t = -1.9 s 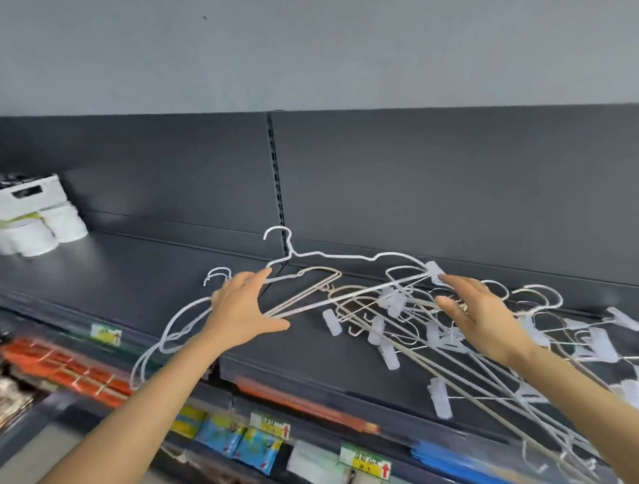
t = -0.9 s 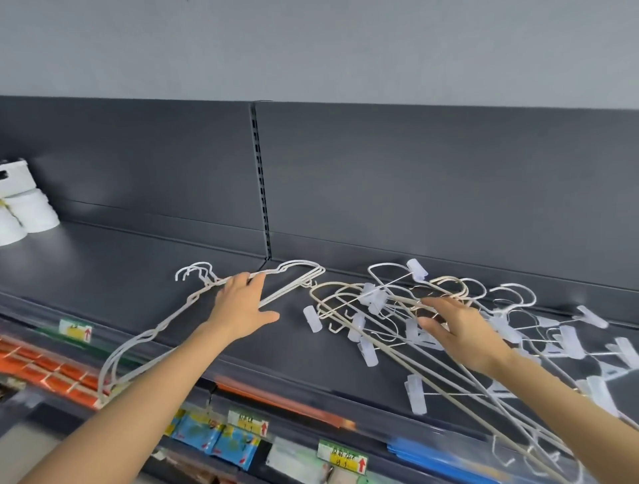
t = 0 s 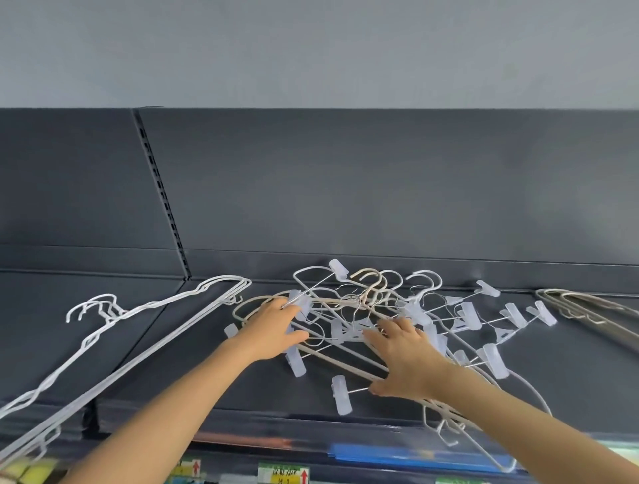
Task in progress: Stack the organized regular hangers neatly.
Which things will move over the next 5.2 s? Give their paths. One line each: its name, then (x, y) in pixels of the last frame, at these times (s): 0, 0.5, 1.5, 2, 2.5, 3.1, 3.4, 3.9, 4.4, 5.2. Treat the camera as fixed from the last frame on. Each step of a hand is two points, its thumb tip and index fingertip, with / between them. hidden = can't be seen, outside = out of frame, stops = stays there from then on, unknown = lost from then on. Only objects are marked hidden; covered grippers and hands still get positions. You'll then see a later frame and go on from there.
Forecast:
beige wire hanger: (369, 337) (387, 325) (397, 305) (403, 308) (406, 292) (425, 296) (398, 296) (409, 300) (401, 303) (448, 300)
metal clip hanger: (315, 286) (321, 286) (347, 275) (318, 249) (239, 296) (281, 328) stops
metal clip hanger: hidden hidden hidden hidden hidden hidden (462, 302) (475, 311) (475, 275) hidden
left hand: (307, 330)/(299, 311) (294, 314)/(296, 314) (322, 293)/(333, 294) (297, 280)/(305, 281) (234, 316)/(242, 313) (311, 319)/(297, 278) (363, 327)/(366, 251) (386, 333)/(386, 256) (373, 335)/(370, 252) (420, 336)/(423, 251)
right hand: (369, 386)/(364, 329) (400, 366)/(384, 293) (421, 354)/(409, 280) (411, 340)/(412, 270) (434, 346)/(431, 279) (450, 346)/(452, 277) (434, 344)/(429, 272) (456, 314)/(455, 309) (495, 283)/(494, 288) (496, 359)/(499, 281)

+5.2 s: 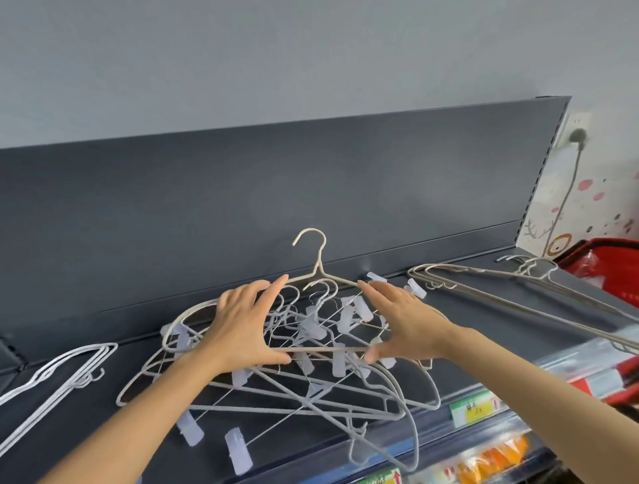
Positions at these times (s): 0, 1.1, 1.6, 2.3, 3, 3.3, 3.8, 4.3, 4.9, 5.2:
beige wire hanger: (312, 314) (543, 292) (552, 298) (499, 285) (499, 285) (499, 285) hidden hidden hidden hidden
white wire hanger: (305, 364) (305, 364) (305, 364) (305, 364) (305, 364) (309, 358) (304, 335) (310, 320) (284, 342) (283, 341)
metal clip hanger: hidden hidden hidden hidden hidden hidden (328, 287) (328, 287) (328, 287) (341, 290)
left hand: (296, 357)/(283, 269) (423, 311)/(417, 267) (424, 313)/(416, 273) (349, 329)/(341, 289) (246, 359)/(245, 324) (246, 357)/(246, 321) (258, 363)/(250, 298) (271, 346)/(265, 275) (262, 370)/(266, 296) (264, 381)/(262, 297)
right hand: (361, 360)/(357, 280) (554, 321)/(565, 273) (545, 319)/(556, 278) (394, 328)/(387, 289) (280, 398)/(290, 330) (295, 394)/(298, 319) (314, 362)/(309, 286) (339, 352)/(332, 281) (318, 302)/(317, 278) (301, 294)/(298, 300)

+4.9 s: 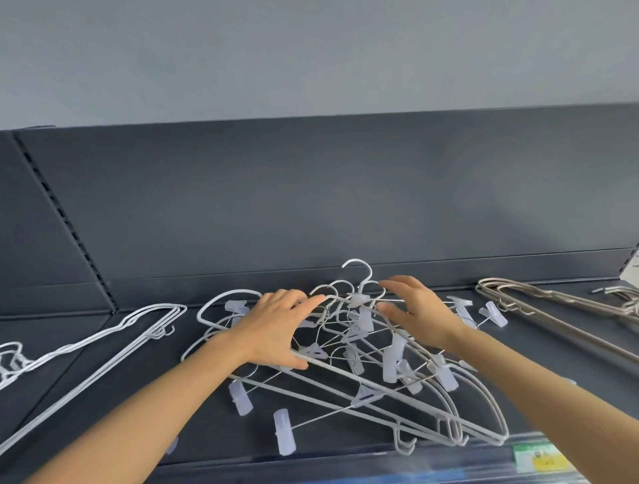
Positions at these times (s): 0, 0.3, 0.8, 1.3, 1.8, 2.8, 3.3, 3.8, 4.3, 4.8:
white wire hanger: (339, 337) (339, 336) (315, 334) (223, 338) (39, 375) outside (66, 364) (66, 364) (66, 364) hidden
metal clip hanger: (409, 299) (411, 296) (432, 292) (423, 303) stops
metal clip hanger: (365, 397) (365, 397) (365, 397) (365, 397) (365, 397) (365, 397) (365, 397) (365, 397) (350, 370) (358, 330)
left hand: (314, 360)/(326, 288) (315, 371)/(322, 288) (293, 369)/(293, 290) (210, 387)/(198, 304) (65, 406)/(10, 351) (108, 389)/(68, 336) (253, 374)/(256, 339) (294, 382)/(305, 339) (287, 350)/(298, 330) (278, 344)/(279, 325)
right hand: (378, 303)/(379, 279) (361, 292)/(356, 297) (390, 283)/(386, 295) (296, 290)/(300, 281) (224, 304)/(241, 317) (233, 332)/(243, 311) (321, 348)/(322, 324) (362, 400)/(353, 349) (360, 369)/(331, 328) (383, 343)/(373, 340)

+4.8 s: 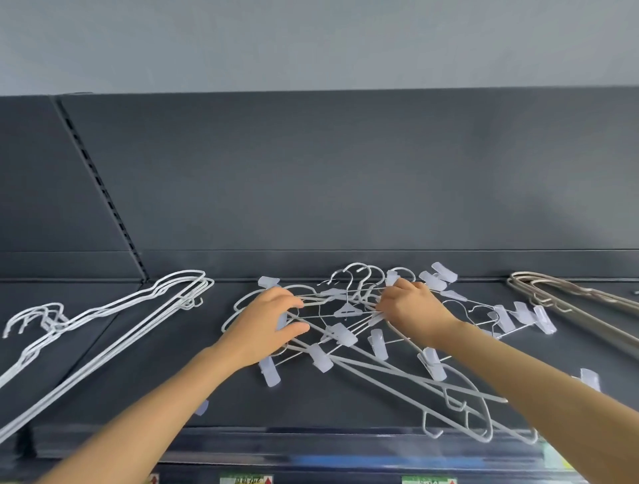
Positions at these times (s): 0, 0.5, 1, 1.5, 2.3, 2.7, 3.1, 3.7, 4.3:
bunch of white wire hangers: (359, 349) (359, 349) (359, 349) (359, 347) (367, 336) (379, 315) (389, 275) (409, 269) (399, 271)
metal clip hanger: (384, 314) (394, 315) (406, 319) (394, 317) hidden hidden hidden hidden hidden
left hand: (307, 323)/(307, 304) (357, 360)/(364, 336) (368, 381)/(375, 351) (361, 365)/(364, 359) (388, 356)/(383, 355) (327, 335)/(355, 315) (349, 299)/(339, 258) (354, 311)/(349, 277) (336, 302)/(321, 299)
right hand: (409, 330)/(400, 326) (410, 301)/(418, 308) (417, 317)/(422, 320) (406, 302)/(416, 310) (446, 390)/(427, 357) (466, 341)/(439, 341) (456, 267)/(444, 266) (483, 240)/(464, 238) (495, 235)/(477, 236)

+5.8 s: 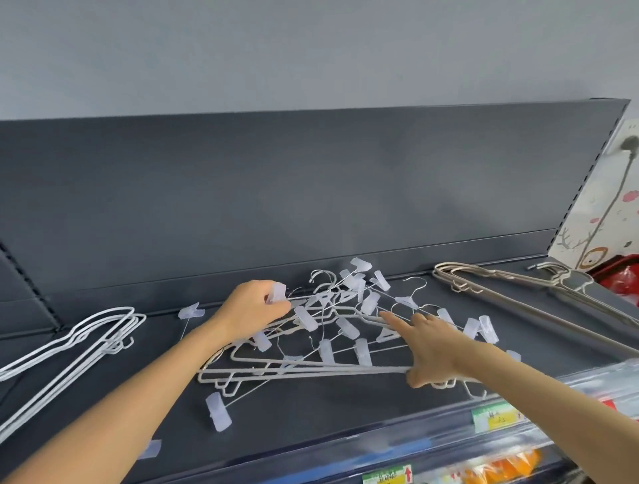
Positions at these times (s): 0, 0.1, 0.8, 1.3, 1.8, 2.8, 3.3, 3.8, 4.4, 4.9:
bunch of white wire hangers: (329, 344) (333, 340) (363, 319) (350, 326) (351, 339) (360, 341) (369, 347) (366, 350) (355, 351) (350, 359)
metal clip hanger: (321, 289) (320, 289) (323, 261) (306, 246) (299, 260) hidden hidden hidden hidden hidden
bunch of metal clip hangers: hidden hidden hidden (295, 301) (295, 301) (295, 301) (338, 287) (345, 289) (333, 295) (348, 310)
left hand: (284, 304)/(265, 310) (280, 297)/(265, 307) (282, 277)/(273, 288) (257, 272)/(252, 280) (238, 304)/(251, 286) (303, 313)/(321, 295) (349, 320)/(335, 294) (331, 313)/(340, 280) (325, 317)/(328, 314) (359, 327)/(358, 323)
right hand: (407, 375)/(379, 307) (405, 364)/(386, 307) (424, 337)/(417, 305) (429, 351)/(419, 320) (425, 367)/(415, 321) (424, 374)/(415, 323) (421, 381)/(417, 330) (418, 392)/(411, 321) (412, 396)/(407, 323) (399, 406)/(398, 333)

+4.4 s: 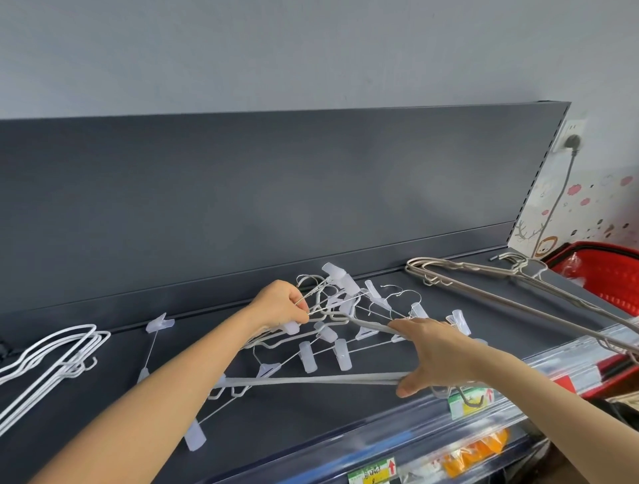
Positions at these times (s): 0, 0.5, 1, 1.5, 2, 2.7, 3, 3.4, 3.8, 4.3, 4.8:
bunch of white wire hangers: (334, 351) (330, 360) (321, 354) (324, 365) (326, 359) (308, 365) (306, 362) (302, 366) (302, 365) (293, 366) (294, 362)
bunch of metal clip hangers: (312, 299) (328, 314) (288, 287) (299, 290) (300, 289) (286, 278) (271, 275) (244, 272) (216, 274) (195, 270) (191, 252)
left hand: (303, 320)/(306, 316) (338, 327)/(337, 323) (297, 291)/(298, 287) (308, 285)/(308, 284) (304, 290)/(310, 291) (290, 277)/(297, 275) (283, 274)/(290, 272) (261, 265)/(269, 263) (246, 261)/(253, 257) (233, 256)/(239, 252) (219, 246)/(227, 237)
right hand: (392, 391)/(384, 319) (380, 402)/(375, 330) (381, 389)/(375, 319) (375, 410)/(375, 341) (375, 402)/(363, 329) (361, 410)/(349, 334) (357, 404)/(349, 328) (364, 415)/(354, 333) (360, 416)/(349, 334) (371, 403)/(349, 328) (367, 406)/(348, 325)

